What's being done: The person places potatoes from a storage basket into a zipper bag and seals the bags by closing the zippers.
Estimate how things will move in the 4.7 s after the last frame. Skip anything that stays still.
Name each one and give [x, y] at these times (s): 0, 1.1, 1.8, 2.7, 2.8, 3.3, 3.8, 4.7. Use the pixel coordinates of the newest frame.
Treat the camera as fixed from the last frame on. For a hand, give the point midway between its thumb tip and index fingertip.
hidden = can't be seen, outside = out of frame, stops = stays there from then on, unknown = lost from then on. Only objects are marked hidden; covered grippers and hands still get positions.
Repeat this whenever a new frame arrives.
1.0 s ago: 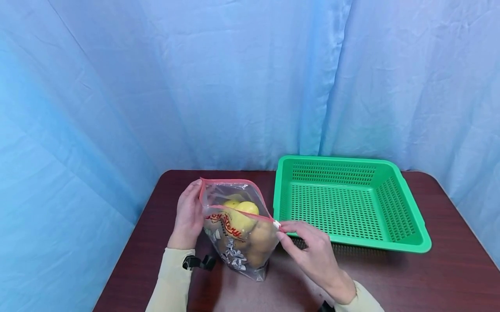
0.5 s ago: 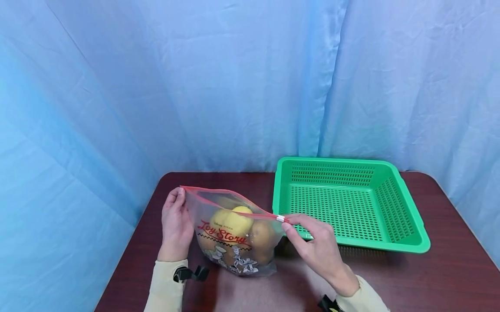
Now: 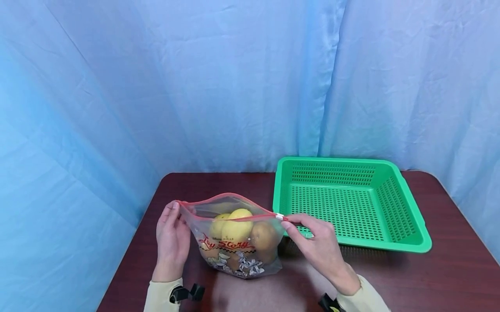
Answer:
left hand: [184, 201] [235, 189] [290, 216] [284, 220] [282, 220] [281, 218] [278, 219] [270, 218]

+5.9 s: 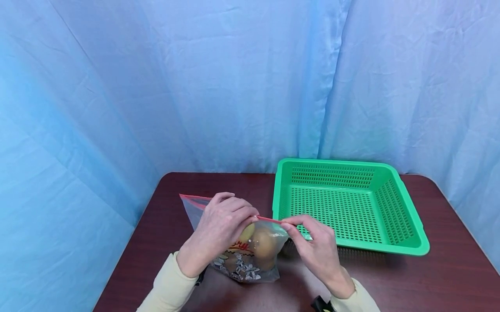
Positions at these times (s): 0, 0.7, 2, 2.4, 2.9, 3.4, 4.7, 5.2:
left hand: [262, 216] [246, 215] [227, 213] [223, 212] [218, 211] [212, 209] [191, 206] [195, 206]

